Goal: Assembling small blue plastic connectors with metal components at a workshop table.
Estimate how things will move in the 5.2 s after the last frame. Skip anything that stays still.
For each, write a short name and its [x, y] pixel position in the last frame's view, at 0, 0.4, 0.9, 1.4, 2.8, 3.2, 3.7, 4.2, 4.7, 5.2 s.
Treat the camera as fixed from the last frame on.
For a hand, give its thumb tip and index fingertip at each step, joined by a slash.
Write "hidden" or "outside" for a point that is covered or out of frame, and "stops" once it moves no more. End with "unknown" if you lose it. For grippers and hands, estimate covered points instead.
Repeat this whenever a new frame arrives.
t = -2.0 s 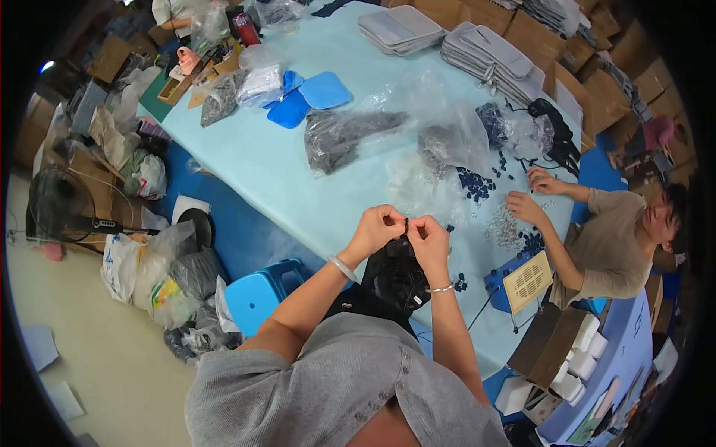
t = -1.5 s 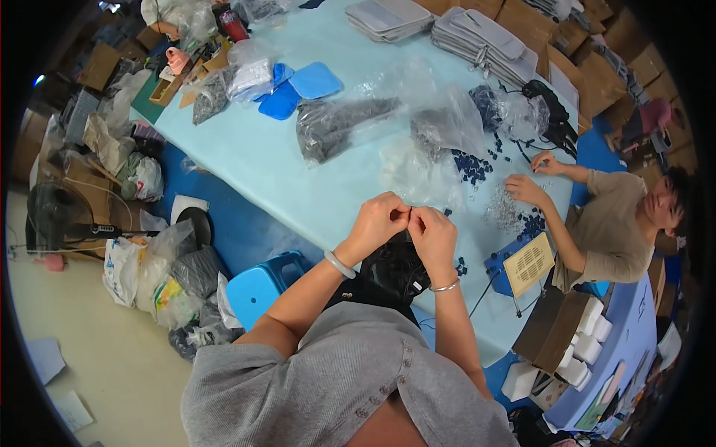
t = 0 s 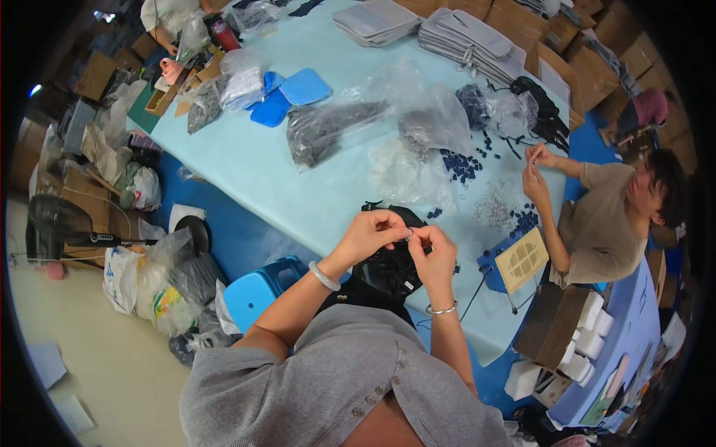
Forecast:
small dark blue plastic connector with metal ring: [409, 232] [403, 254] [399, 273] [410, 273] [400, 215] [414, 219] [419, 227] [420, 234] [416, 230] [416, 225]
small knife with cream handle: hidden [437, 242] [437, 242] [437, 242] [453, 228] [431, 242] [430, 243] [430, 249] [425, 241] [427, 235]
left hand: [407, 231]/[402, 234] [403, 255]/[400, 256] [393, 276]/[390, 276] [407, 278]/[405, 275] [392, 213]/[397, 214] [406, 217]/[411, 213] [412, 224]/[415, 221] [413, 231]/[415, 228] [413, 234]/[412, 232] [412, 222]/[413, 224]
right hand: [414, 235]/[417, 233] [409, 258]/[412, 253] [401, 278]/[407, 277] [411, 278]/[414, 280] [452, 231]/[456, 230] [434, 246]/[440, 244] [433, 248]/[438, 247] [432, 254]/[437, 253] [430, 251]/[434, 251] [431, 238]/[436, 242]

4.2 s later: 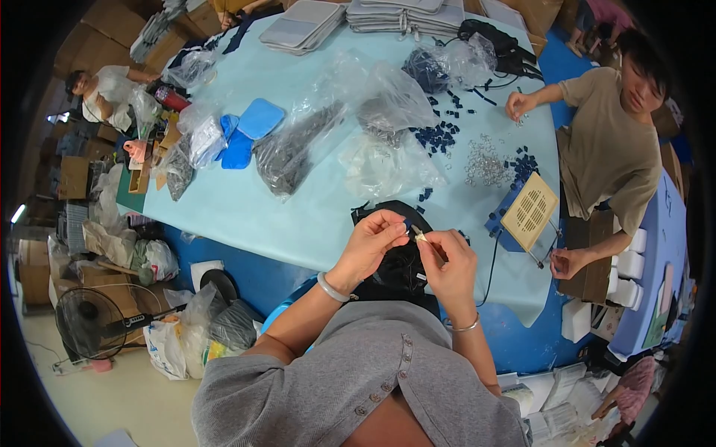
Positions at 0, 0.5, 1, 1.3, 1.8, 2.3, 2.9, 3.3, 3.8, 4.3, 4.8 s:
small dark blue plastic connector with metal ring: [407, 225] [402, 222] [398, 218] [402, 227] [396, 223] [395, 222] [382, 223] [390, 228] [400, 235] [376, 235] [377, 226]
small knife with cream handle: [421, 237] [413, 231] [412, 225] [417, 237] [410, 233] [423, 234] [405, 239] [408, 241] [416, 243] [436, 220] [423, 233]
left hand: [399, 224]/[401, 220] [400, 227]/[399, 224] [393, 217]/[395, 218] [395, 225]/[398, 223] [389, 225]/[393, 223] [386, 224]/[388, 221] [373, 223]/[380, 219] [380, 230]/[385, 225] [389, 234]/[393, 232] [365, 232]/[371, 232] [371, 226]/[376, 225]
right hand: [424, 242]/[429, 240] [421, 240]/[425, 238] [417, 227]/[423, 230] [421, 237]/[426, 238] [414, 234]/[418, 237] [429, 234]/[431, 236] [407, 239]/[412, 238] [408, 241]/[411, 239] [416, 243]/[419, 243] [436, 224]/[436, 227] [426, 237]/[426, 237]

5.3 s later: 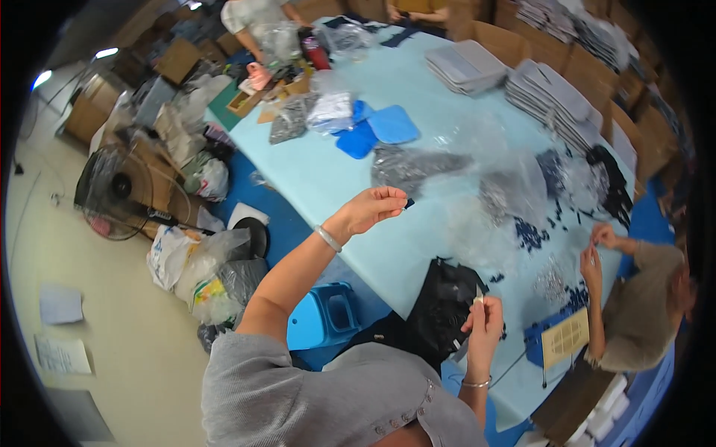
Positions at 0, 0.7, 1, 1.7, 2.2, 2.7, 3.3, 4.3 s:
small dark blue plastic connector with metal ring: [408, 203] [336, 160] [343, 168] [417, 223] [481, 268] [474, 264] [465, 245] [350, 164]
small knife with cream handle: [479, 301] [457, 282] [454, 276] [473, 295] [498, 305] [505, 292] [490, 253] [440, 221]
left hand: [403, 200]/[405, 196] [332, 159]/[331, 157] [339, 169]/[337, 166] [412, 221]/[414, 215] [473, 265]/[479, 262] [463, 264]/[471, 262] [457, 244]/[459, 241] [348, 162]/[345, 161]
right hand: [480, 302]/[478, 304] [458, 284]/[457, 287] [456, 277]/[451, 285] [472, 295]/[471, 297] [496, 307]/[495, 309] [502, 295]/[498, 295] [474, 252]/[487, 248] [426, 221]/[436, 220]

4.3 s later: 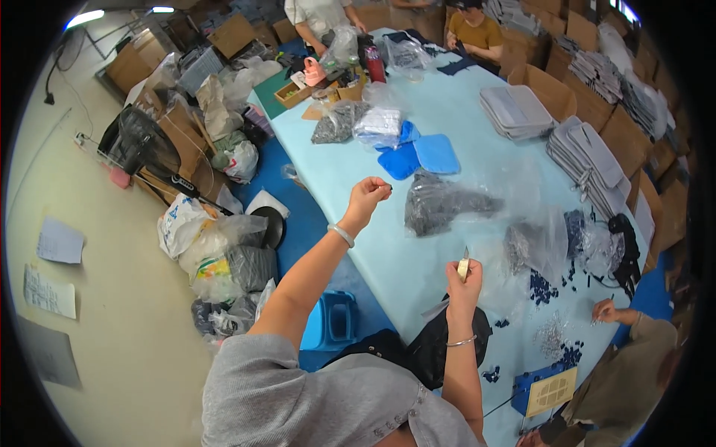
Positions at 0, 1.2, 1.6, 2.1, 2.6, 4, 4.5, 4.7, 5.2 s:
small dark blue plastic connector with metal ring: [388, 188] [496, 294] [502, 309] [502, 318] [478, 292] [490, 314] [485, 319] [464, 312] [462, 308]
small knife with cream handle: [463, 266] [502, 327] [505, 335] [513, 344] [510, 322] [497, 327] [491, 333] [495, 340] [501, 353]
left hand: [387, 186]/[384, 184] [489, 289]/[493, 288] [496, 304]/[499, 300] [491, 315]/[491, 303] [471, 290]/[471, 285] [485, 311]/[483, 302] [478, 316]/[475, 306] [462, 312]/[461, 305] [457, 306]/[462, 304]
right hand: [450, 264]/[459, 264] [499, 325]/[503, 329] [502, 329]/[507, 335] [511, 346]/[510, 347] [509, 326]/[507, 328] [496, 332]/[494, 333] [494, 336]/[491, 338] [525, 346]/[521, 345] [501, 356]/[502, 356]

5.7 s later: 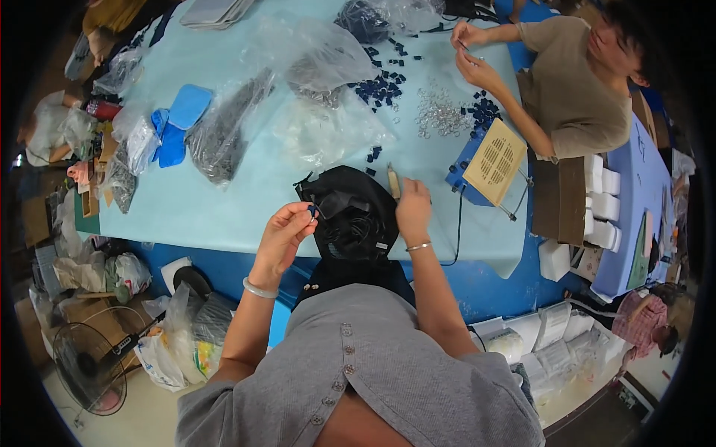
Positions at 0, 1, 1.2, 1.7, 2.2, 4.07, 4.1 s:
small dark blue plastic connector with metal ring: [312, 210] [329, 181] [306, 180] [306, 167] [333, 164] [210, 149] [209, 152]
short dark strap piece: hidden [308, 187] [289, 188] [291, 185] [314, 183] hidden hidden
left hand: [305, 214]/[308, 205] [321, 194]/[317, 177] [302, 187]/[298, 177] [301, 179]/[299, 167] [327, 173]/[326, 165] [204, 153]/[214, 154] [204, 154]/[213, 155]
right hand: [408, 195]/[409, 180] [339, 172]/[335, 174] [315, 176]/[312, 178] [312, 173]/[312, 167] [339, 168]/[341, 166] [211, 149]/[215, 152] [209, 149]/[214, 152]

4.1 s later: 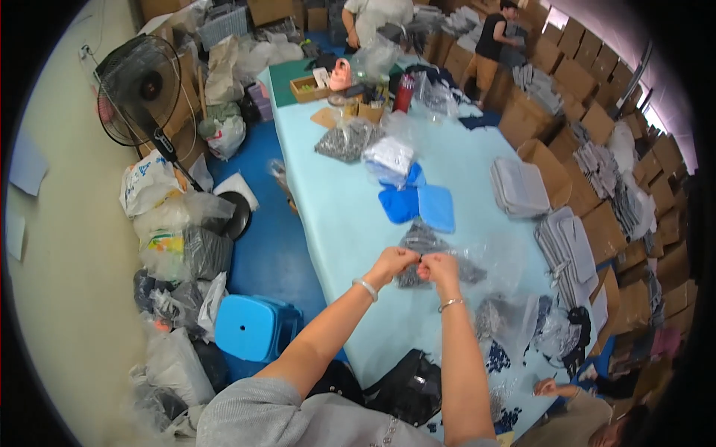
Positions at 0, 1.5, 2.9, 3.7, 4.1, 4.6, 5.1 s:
small dark blue plastic connector with metal ring: [420, 258] [432, 423] [450, 443] outside outside [466, 391] [431, 300]
left hand: [418, 254]/[417, 261] [432, 424]/[432, 419] [448, 440]/[451, 437] outside/[452, 446] outside [463, 390]/[465, 386] [430, 299]/[429, 297]
right hand: [423, 258]/[420, 262] [429, 425]/[428, 423] [447, 446]/[449, 443] outside outside [464, 395]/[464, 390] [436, 303]/[432, 300]

